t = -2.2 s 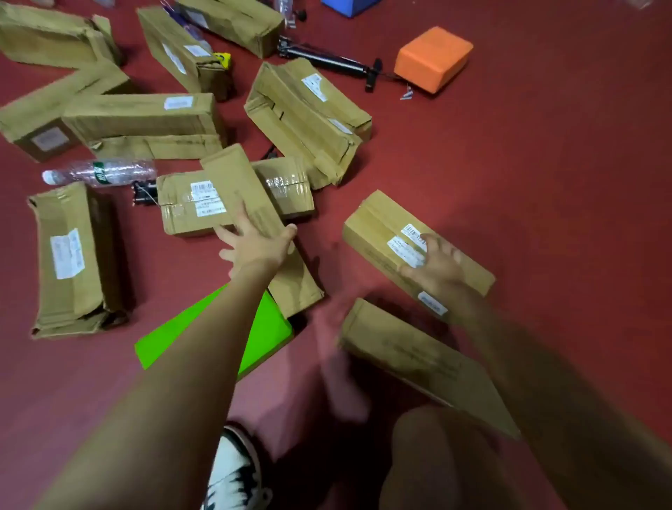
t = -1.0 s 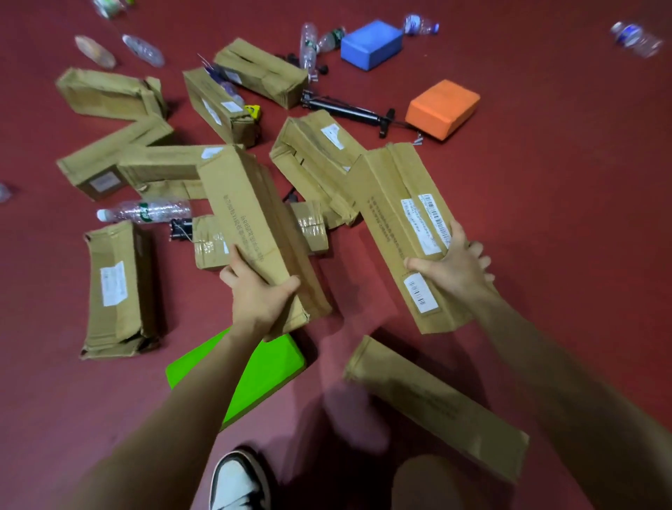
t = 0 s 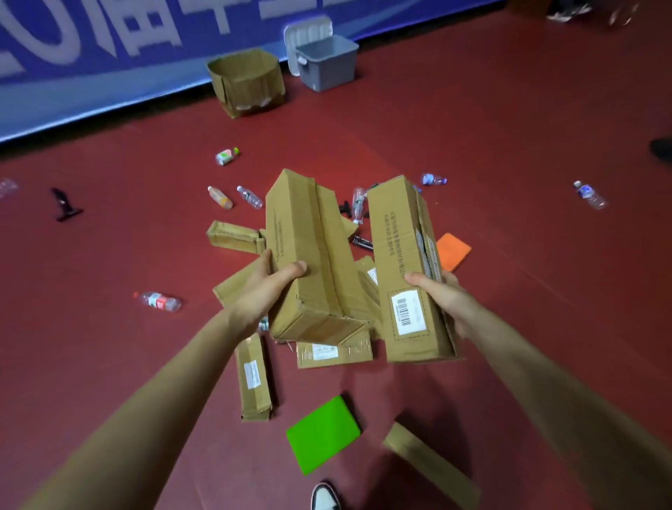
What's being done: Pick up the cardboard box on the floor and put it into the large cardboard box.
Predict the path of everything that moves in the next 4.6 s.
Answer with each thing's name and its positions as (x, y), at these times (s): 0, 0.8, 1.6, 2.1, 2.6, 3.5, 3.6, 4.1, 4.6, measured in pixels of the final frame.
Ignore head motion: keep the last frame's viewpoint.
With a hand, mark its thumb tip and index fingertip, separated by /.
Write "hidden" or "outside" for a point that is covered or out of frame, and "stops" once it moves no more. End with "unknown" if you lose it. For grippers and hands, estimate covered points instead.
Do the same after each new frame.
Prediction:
long taped cardboard box: (313, 258) (372, 138) (401, 85) (381, 47) (338, 47) (266, 1) outside outside outside
long cardboard box with barcode and shipping labels: (412, 269) (472, 162) (479, 78) (444, 53) (384, 39) (307, 7) (298, 2) outside outside
left hand: (308, 262)/(277, 245) (374, 122)/(336, 123) (409, 65)/(383, 82) (390, 28)/(362, 46) (339, 29)/(321, 47) outside/(253, 2) outside outside outside
right hand: (401, 276)/(424, 272) (468, 159)/(476, 167) (481, 68)/(474, 91) (442, 44)/(440, 67) (384, 29)/(384, 46) outside/(309, 13) outside/(300, 9) outside/(268, 2) outside

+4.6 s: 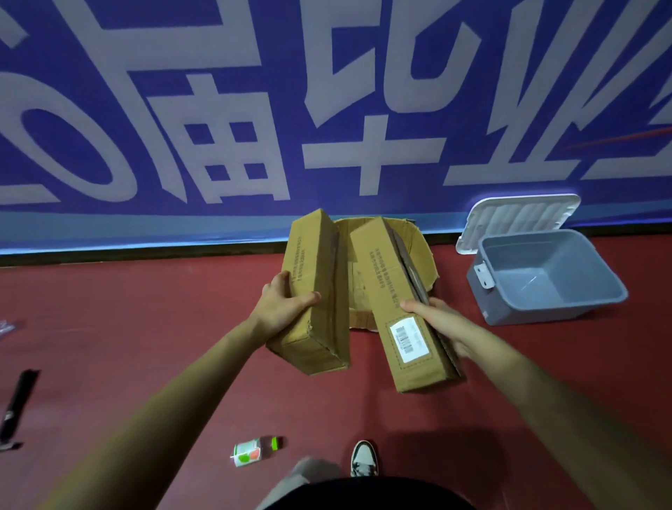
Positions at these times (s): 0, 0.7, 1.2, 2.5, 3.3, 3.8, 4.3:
long taped cardboard box: (313, 291) (301, 215) (322, 226) (330, 273) stops
long cardboard box with barcode and shipping labels: (405, 305) (364, 220) (367, 235) (345, 277) (346, 268) stops
left hand: (319, 293)/(289, 269) (306, 206)/(295, 210) (329, 222)/(316, 228) (327, 286)/(324, 272) (320, 241)/(323, 243) (316, 218)/(318, 224) (329, 245)/(333, 248)
right hand: (396, 301)/(415, 301) (356, 214)/(361, 231) (366, 234)/(371, 245) (347, 279)/(349, 281) (350, 246)/(347, 250) (347, 211)/(344, 217) (351, 236)/(353, 242)

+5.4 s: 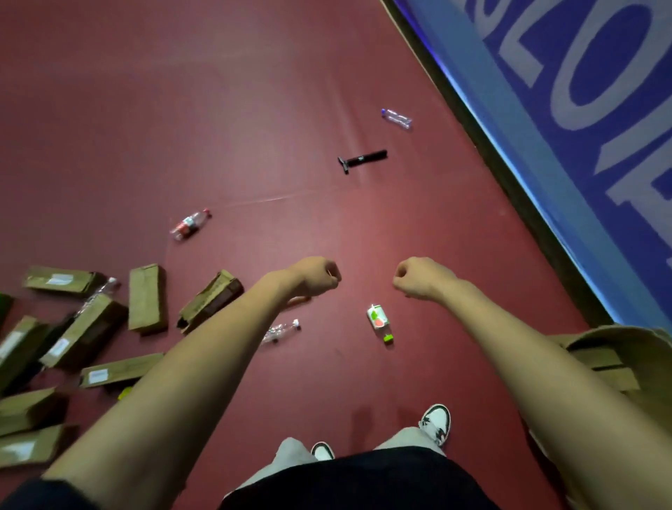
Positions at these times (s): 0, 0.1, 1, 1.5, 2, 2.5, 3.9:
narrow cardboard box with white labels: (121, 371) (121, 371) (121, 371) (121, 371) (121, 371) (121, 371) (114, 280)
torn cardboard box with large shipping label: (210, 300) (210, 300) (210, 300) (210, 300) (210, 300) (210, 300) (199, 258)
left hand: (331, 281)/(339, 280) (292, 283)/(301, 283) (99, 276)/(110, 277) (53, 296)/(62, 295) (104, 343)/(98, 351) (145, 349)/(123, 369) (104, 274)/(98, 288)
right hand: (398, 279)/(396, 287) (361, 279)/(362, 283) (195, 240)/(202, 248) (157, 247)/(167, 252) (177, 293)/(187, 284) (199, 325)/(181, 307) (154, 245)/(175, 225)

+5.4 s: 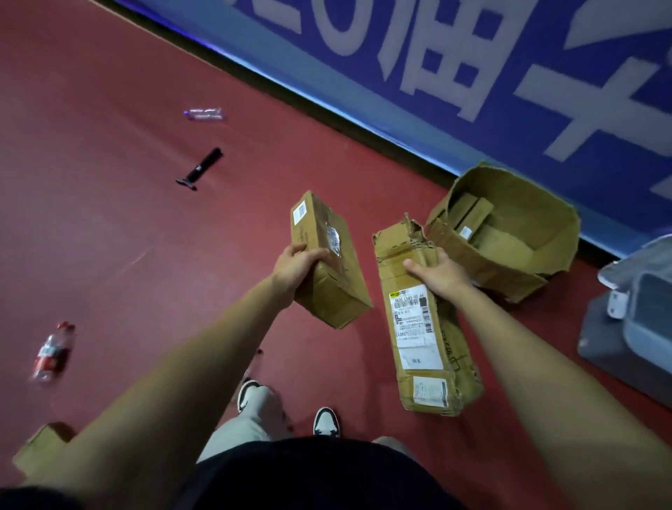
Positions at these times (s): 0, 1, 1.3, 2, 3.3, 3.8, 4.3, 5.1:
narrow cardboard box with white labels: (329, 260) (489, 158) (469, 172) (509, 195) (472, 244) stops
torn cardboard box with large shipping label: (424, 315) (558, 240) (564, 232) (606, 224) (493, 255) (492, 262) stops
left hand: (329, 249)/(310, 245) (511, 129)/(503, 123) (493, 141)/(485, 137) (548, 167)/(532, 166) (486, 250)/(482, 233) (485, 249)/(484, 229) (484, 239)/(479, 238) (516, 172)/(508, 177)
right hand: (404, 259)/(437, 246) (569, 169)/(601, 182) (580, 168)/(613, 178) (621, 172)/(644, 185) (505, 241)/(510, 249) (500, 255)/(500, 261) (507, 248)/(508, 252) (547, 182)/(539, 187)

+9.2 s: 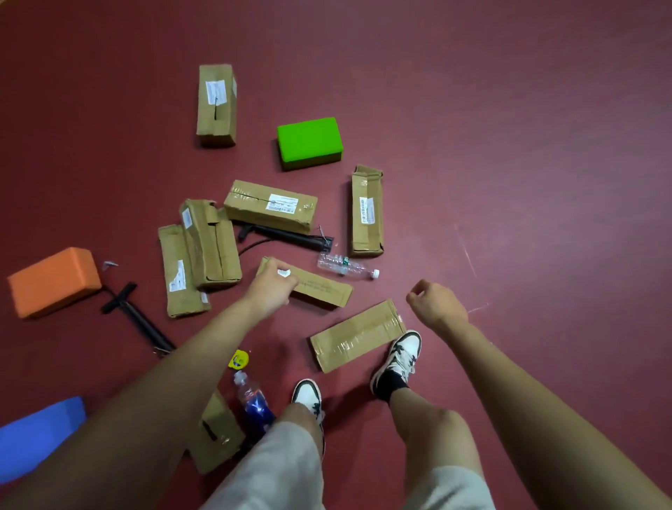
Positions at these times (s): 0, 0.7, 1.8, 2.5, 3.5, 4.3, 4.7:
long cardboard box with barcode sticker: (304, 283) (304, 283) (286, 288) (223, 373) outside outside outside
creased cardboard box with white label: (366, 211) (366, 211) (371, 232) (378, 262) outside hidden hidden
left hand: (292, 276)/(289, 268) (316, 263)/(279, 273) (302, 269)/(248, 271) (250, 353)/(155, 320) outside/(484, 452) outside unknown
right hand: (412, 292)/(412, 294) (369, 243)/(388, 242) (383, 254)/(391, 257) (417, 308)/(427, 301) outside unknown

